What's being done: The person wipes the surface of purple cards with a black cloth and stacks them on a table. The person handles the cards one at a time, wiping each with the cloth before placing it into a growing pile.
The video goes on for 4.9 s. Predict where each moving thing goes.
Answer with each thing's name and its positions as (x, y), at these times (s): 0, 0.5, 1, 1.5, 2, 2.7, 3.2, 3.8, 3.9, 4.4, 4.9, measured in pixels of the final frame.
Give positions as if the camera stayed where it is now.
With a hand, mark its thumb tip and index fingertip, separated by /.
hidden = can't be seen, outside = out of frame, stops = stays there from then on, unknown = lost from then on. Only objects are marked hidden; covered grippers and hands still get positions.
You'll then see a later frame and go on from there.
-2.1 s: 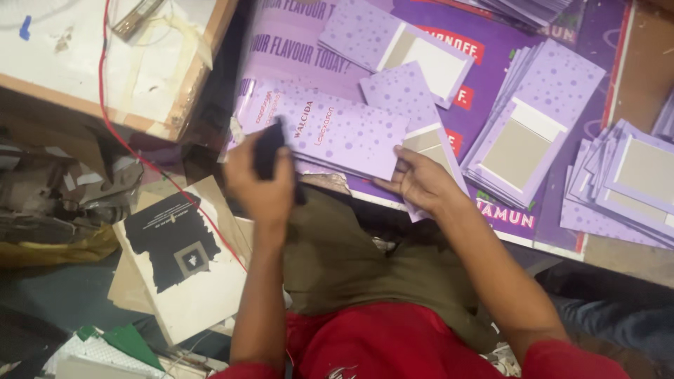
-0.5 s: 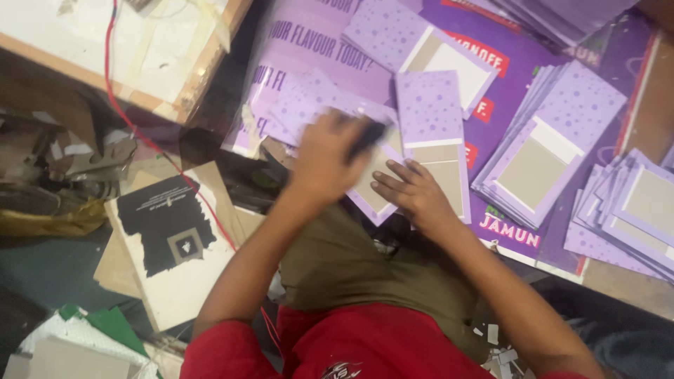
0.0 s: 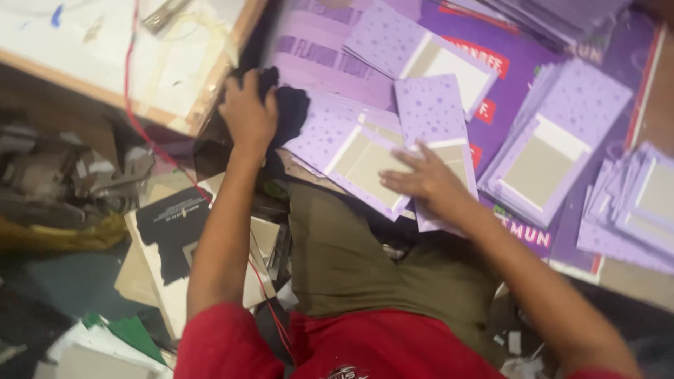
black cloth: (284, 107) (278, 97) (275, 102) (404, 142) (359, 119) (204, 67) (296, 76) (350, 136) (343, 135) (268, 127) (269, 114)
purple dotted card: (345, 153) (349, 138) (349, 138) hidden hidden hidden hidden hidden hidden hidden hidden
purple dotted card: (436, 145) (446, 124) (496, 126) (336, 132) (346, 138) (343, 129) (290, 102) (339, 133) (338, 132) (359, 154) (351, 146)
left hand: (269, 84)/(251, 63) (263, 86)/(243, 71) (257, 87)/(237, 75) (400, 156)/(400, 133) (374, 115)/(373, 103) (218, 60)/(189, 45) (316, 80)/(306, 60) (350, 137)/(344, 109) (341, 140)/(338, 112) (252, 119)/(240, 94) (252, 118)/(238, 93)
right hand: (410, 185)/(381, 170) (450, 201)/(466, 143) (590, 151)/(615, 131) (421, 137)/(412, 144) (422, 143)/(411, 145) (406, 180)/(387, 169) (403, 196)/(386, 186) (356, 191)/(372, 127) (356, 189)/(373, 130) (380, 190)/(399, 143) (505, 157)/(587, 150)

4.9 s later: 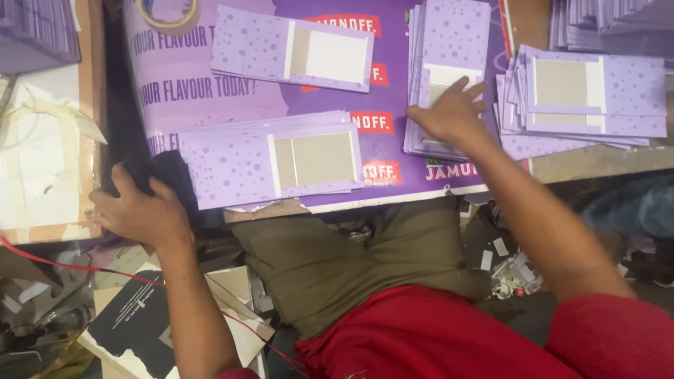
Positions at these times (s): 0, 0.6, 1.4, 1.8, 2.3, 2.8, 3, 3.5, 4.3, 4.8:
black cloth: (168, 177) (164, 185) (312, 156) (249, 151) (82, 174) (221, 167) (232, 175) (245, 169) (148, 196) (156, 192)
purple dotted card: (455, 72) (487, 81) (260, 159) (269, 164) (282, 186) (283, 163) (272, 165) (264, 164) (259, 167) (259, 167)
left hand: (153, 189)/(122, 173) (148, 192)/(113, 177) (320, 160)/(315, 145) (266, 137)/(265, 135) (98, 163)/(67, 162) (245, 179)/(212, 154) (256, 174)/(237, 155) (291, 174)/(284, 151) (138, 194)/(112, 190) (147, 194)/(122, 188)
right hand: (407, 113)/(469, 76) (528, 78)/(462, 73) (334, 159)/(331, 158) (329, 165)/(329, 168) (369, 172)/(352, 164) (348, 177)/(334, 172) (349, 186)/(328, 177) (351, 192)/(330, 181) (412, 130)/(445, 88) (412, 137)/(467, 90)

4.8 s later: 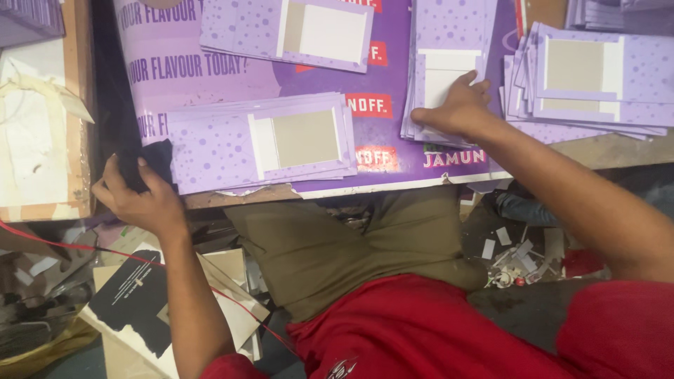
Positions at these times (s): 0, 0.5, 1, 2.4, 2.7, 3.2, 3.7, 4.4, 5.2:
black cloth: (151, 163) (144, 169) (244, 148) (232, 134) (99, 163) (156, 113) (159, 117) (148, 123) (314, 148)
purple dotted card: (451, 58) (500, 68) (325, 116) (269, 146) (254, 152) (267, 148) (263, 153) (263, 153) hidden
purple dotted card: hidden (433, 76) (433, 76) (433, 76) (433, 76) (433, 76) (433, 76) (469, 82) (254, 170)
left hand: (141, 165)/(116, 157) (132, 169)/(106, 162) (240, 136)/(217, 109) (241, 126)/(249, 110) (106, 171)/(78, 160) (174, 119)/(149, 105) (168, 136)/(143, 116) (165, 137)/(132, 118) (325, 173)/(310, 139)
right hand: (415, 120)/(478, 72) (550, 92)/(475, 79) (416, 84)/(353, 101) (332, 130)/(322, 125) (333, 176)/(312, 173) (354, 185)/(326, 176) (414, 112)/(480, 74) (580, 83)/(482, 58) (334, 164)/(323, 166)

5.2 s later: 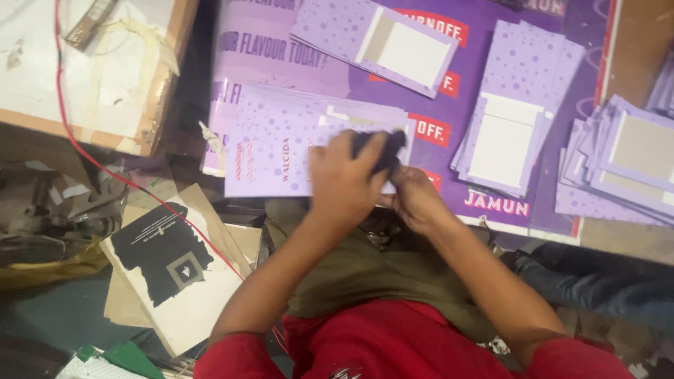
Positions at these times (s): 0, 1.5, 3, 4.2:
black cloth: (377, 149) (252, 83) (259, 87) (300, 90)
purple dotted card: (311, 156) (312, 146) (329, 151) hidden
purple dotted card: (511, 105) (511, 105) (484, 128) (314, 125)
left hand: (379, 176)/(377, 140) (252, 84)/(246, 57) (266, 103)/(254, 74) (303, 87)/(298, 75)
right hand: (386, 171)/(374, 170) (386, 182)/(370, 172) (579, 153)/(480, 137) (381, 150)/(380, 147)

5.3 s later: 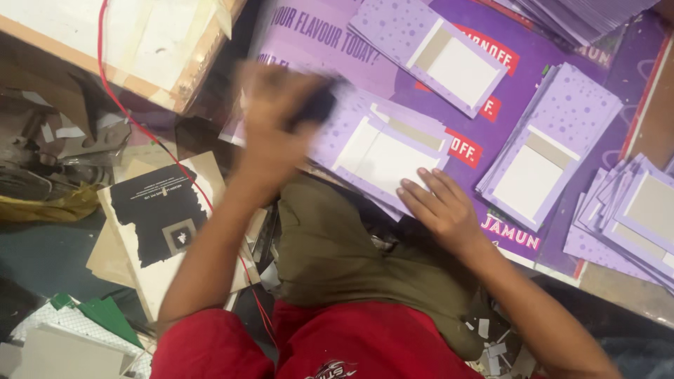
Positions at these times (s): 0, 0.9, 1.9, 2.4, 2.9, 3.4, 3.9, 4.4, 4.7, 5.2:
black cloth: (314, 103) (311, 79) (314, 77) (320, 77) (322, 75) (309, 71) (303, 72) (350, 103) (311, 114) (277, 67)
purple dotted card: (550, 145) (550, 145) (550, 145) (557, 149) (582, 152) (547, 146) (408, 159) (367, 141) (354, 151) (293, 104)
left hand: (300, 134)/(313, 95) (315, 92)/(319, 66) (322, 92)/(320, 62) (322, 92)/(322, 65) (324, 88)/(325, 65) (316, 89)/(313, 56) (310, 83)/(305, 50) (361, 113)/(376, 100) (362, 102)/(349, 97) (282, 81)/(279, 56)
right hand: (416, 202)/(404, 187) (457, 202)/(468, 186) (504, 192)/(546, 193) (487, 189)/(522, 201) (559, 198)/(555, 202) (607, 223)/(488, 193) (448, 189)/(439, 172) (421, 172)/(406, 166) (413, 176)/(401, 169) (397, 141)/(404, 127)

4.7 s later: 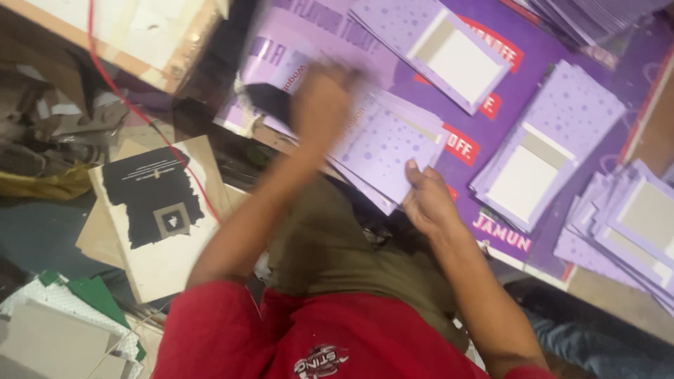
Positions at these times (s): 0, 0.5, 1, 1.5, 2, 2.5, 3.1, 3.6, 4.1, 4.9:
black cloth: (311, 89) (277, 37) (267, 56) (344, 116) (259, 37) (405, 105) (402, 105) (401, 106) (355, 116) (309, 48)
purple dotted card: (353, 128) (294, 76) (294, 83) (342, 137) (358, 121) (368, 122) (368, 122) (368, 122) (368, 122) hidden
purple dotted card: (550, 142) (550, 142) (550, 142) (550, 142) (550, 142) (550, 142) (555, 137) (560, 138) (534, 148) (364, 145)
left hand: (364, 80)/(351, 74) (282, 53)/(280, 25) (298, 66)/(297, 30) (359, 121)/(378, 101) (264, 53)/(254, 25) (396, 123)/(416, 85) (402, 119)/(413, 88) (401, 121)/(412, 90) (361, 111)/(343, 83) (315, 73)/(321, 48)
right hand: (412, 161)/(400, 154) (398, 123)/(406, 109) (343, 95)/(344, 99) (413, 197)/(388, 179) (437, 185)/(413, 151) (479, 190)/(554, 185) (486, 168)/(563, 171) (522, 168)/(521, 172) (576, 231)/(581, 209) (429, 165)/(424, 154)

